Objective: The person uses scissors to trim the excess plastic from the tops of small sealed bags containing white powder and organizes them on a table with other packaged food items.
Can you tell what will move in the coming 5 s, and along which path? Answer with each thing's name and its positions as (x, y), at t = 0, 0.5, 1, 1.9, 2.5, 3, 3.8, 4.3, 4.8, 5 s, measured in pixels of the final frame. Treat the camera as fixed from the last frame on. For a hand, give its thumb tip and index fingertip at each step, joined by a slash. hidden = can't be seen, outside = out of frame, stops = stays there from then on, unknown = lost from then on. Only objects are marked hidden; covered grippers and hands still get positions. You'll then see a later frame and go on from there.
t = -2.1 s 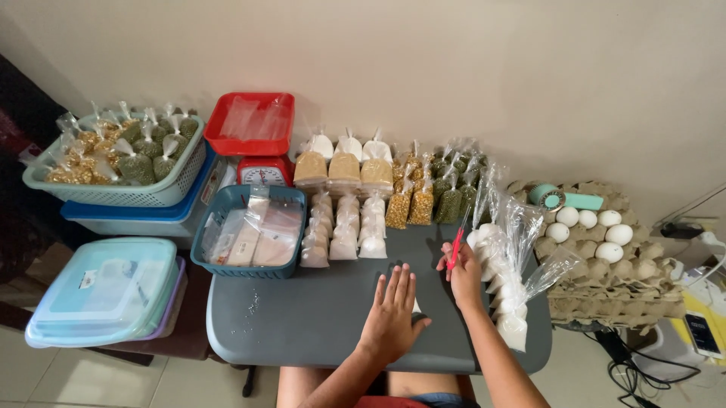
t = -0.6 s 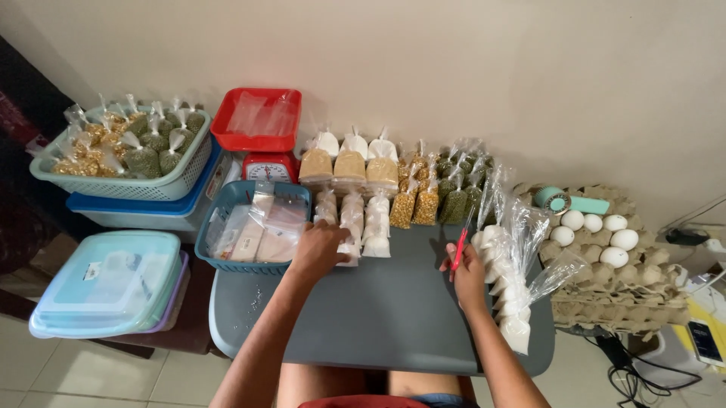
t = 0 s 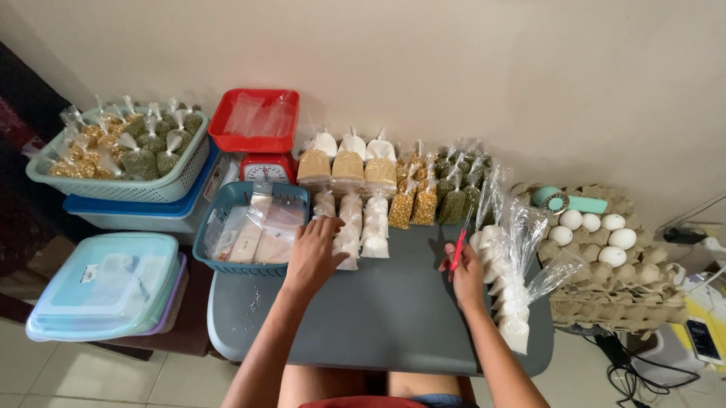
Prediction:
small bag of white powder: (515, 334) (515, 334) (515, 334) (521, 337) (435, 295) (413, 287) (413, 281) (418, 289) (414, 280) (412, 274)
left hand: (346, 256)/(343, 228) (353, 271)/(353, 270) (375, 277)/(374, 270) (508, 312)/(506, 310) (431, 269)/(424, 266) (429, 314)/(414, 278) (426, 311)/(415, 271) (439, 309)/(420, 263) (430, 298)/(408, 265) (419, 287)/(404, 265)

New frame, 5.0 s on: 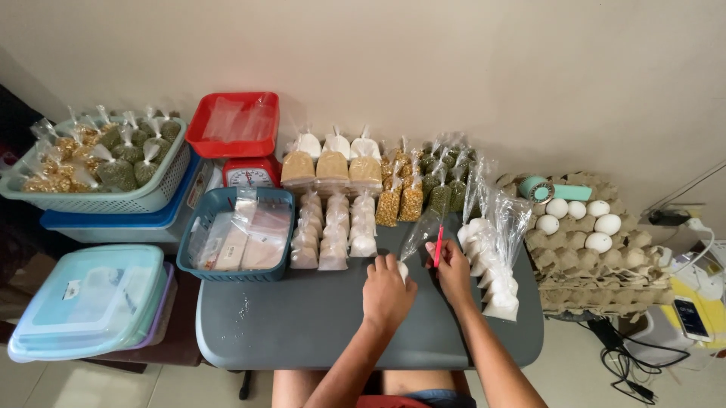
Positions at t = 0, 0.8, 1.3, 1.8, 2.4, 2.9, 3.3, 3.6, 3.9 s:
red-handled scissors: (439, 244) (440, 243) (440, 242) (439, 243) (422, 244) (424, 215) (429, 195) (430, 190) (444, 185)
small bag of white powder: (402, 272) (399, 289) (404, 287) stops
left hand: (409, 284)/(394, 263) (408, 302)/(400, 266) (428, 320)/(400, 275) (404, 265)/(393, 259) (413, 267)/(395, 257) (415, 273)/(393, 260) (412, 269)/(393, 259) (412, 268)/(393, 260) (408, 264)/(398, 264)
right hand: (427, 242)/(429, 252) (428, 245)/(430, 253) (428, 243)/(431, 255) (425, 245)/(430, 251) (402, 255)/(412, 245) (401, 222)/(414, 218) (405, 201)/(419, 197) (408, 196)/(421, 193) (425, 183)/(443, 180)

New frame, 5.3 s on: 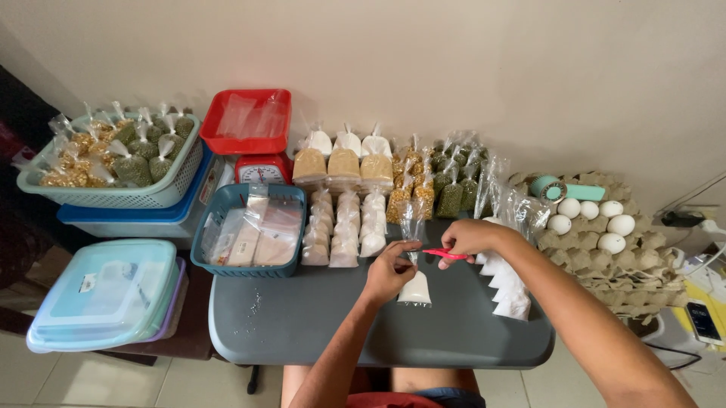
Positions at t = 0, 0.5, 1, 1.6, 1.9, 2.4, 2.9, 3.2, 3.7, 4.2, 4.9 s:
small bag of white powder: (415, 288) (416, 289) (413, 288) (413, 288) (413, 288) (413, 288) (413, 273) (412, 270) (416, 280) (407, 287) (411, 304)
clear plastic offcut: hidden hidden (396, 215) (282, 115) (250, 105) (250, 111) stops
left hand: (413, 271)/(420, 246) (412, 271)/(421, 247) (399, 261)/(407, 230) (292, 138)/(294, 144) (242, 113)/(244, 93) (280, 113)/(275, 98) (446, 310)/(427, 268) (446, 314)/(427, 270) (438, 298)/(418, 265) (404, 276)/(388, 262) (431, 319)/(409, 274)
right hand: (445, 269)/(458, 261) (448, 269)/(461, 264) (445, 254)/(450, 258) (425, 246)/(433, 255) (425, 249)/(433, 257) (427, 247)/(434, 255) (431, 244)/(437, 256) stops

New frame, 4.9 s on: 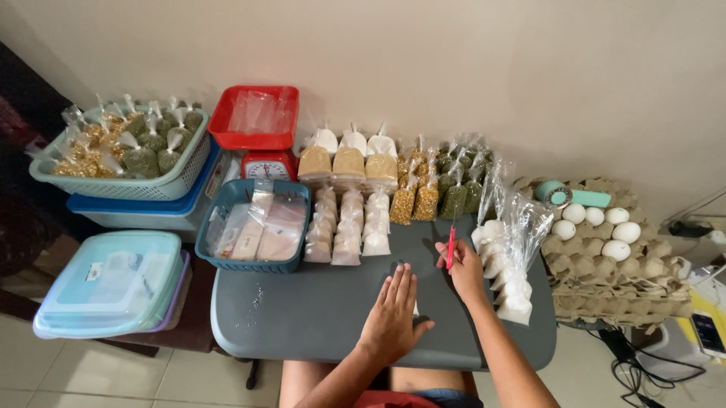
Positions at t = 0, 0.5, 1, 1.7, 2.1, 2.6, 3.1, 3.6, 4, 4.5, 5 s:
small bag of white powder: (414, 305) hidden hidden (403, 299) (404, 307) (388, 275) (382, 253) stops
left hand: (434, 321)/(413, 275) (436, 290)/(422, 256) (445, 280)/(431, 250) (401, 261)/(396, 254) (412, 305)/(399, 288) (396, 277)/(390, 255) (374, 259)/(386, 235) (387, 280)/(388, 267) (384, 272)/(387, 263) (404, 269)/(398, 265) (529, 306)/(529, 293)

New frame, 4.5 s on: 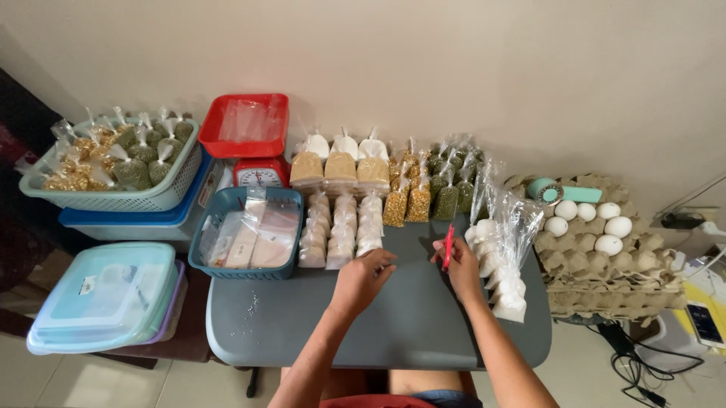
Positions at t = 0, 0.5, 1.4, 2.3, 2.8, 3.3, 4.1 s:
small bag of white powder: (509, 307) (513, 307) (478, 298) (416, 296) (418, 297) (417, 299) (417, 302)
left hand: (396, 270)/(390, 267) (521, 303)/(520, 290) (469, 288)/(476, 274) (439, 326)/(414, 283) (438, 325)/(418, 280) (446, 268)/(433, 239) (438, 253)/(421, 231)
right hand: (434, 242)/(436, 248) (434, 244)/(433, 246) (436, 247)/(435, 243) (433, 243)/(433, 251) (432, 244)/(431, 250) (454, 233)/(446, 239) (453, 235)/(445, 240)

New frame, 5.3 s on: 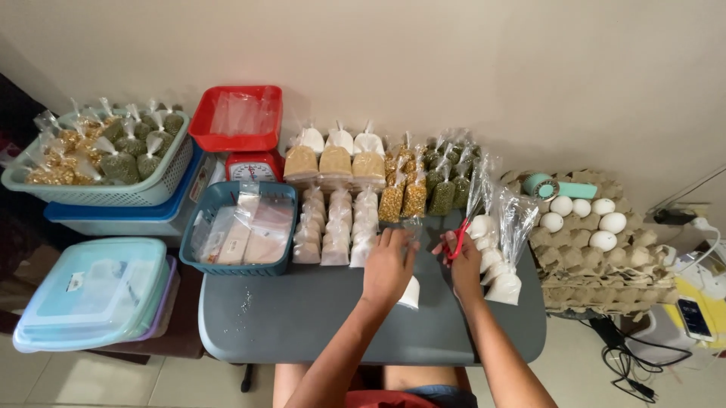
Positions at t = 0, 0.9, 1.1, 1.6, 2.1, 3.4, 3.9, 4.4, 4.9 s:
red-handled scissors: (459, 238) (458, 239) (459, 237) (458, 238) (457, 238) (458, 237) (430, 236) (429, 203) (429, 206)
left hand: (416, 247)/(410, 240) (407, 286)/(394, 275) (411, 285)/(396, 276) (429, 317)/(416, 275) (426, 311)/(410, 268) (439, 271)/(414, 244) (410, 267)/(401, 257) (411, 272)/(413, 267) (410, 272)/(413, 266)
right hand: (449, 229)/(441, 237) (448, 231)/(440, 237) (448, 230)/(441, 236) (448, 232)/(440, 238) (446, 232)/(439, 238) (446, 230)/(439, 237) (408, 243)/(421, 238) (406, 208)/(418, 201) (402, 218)/(415, 209)

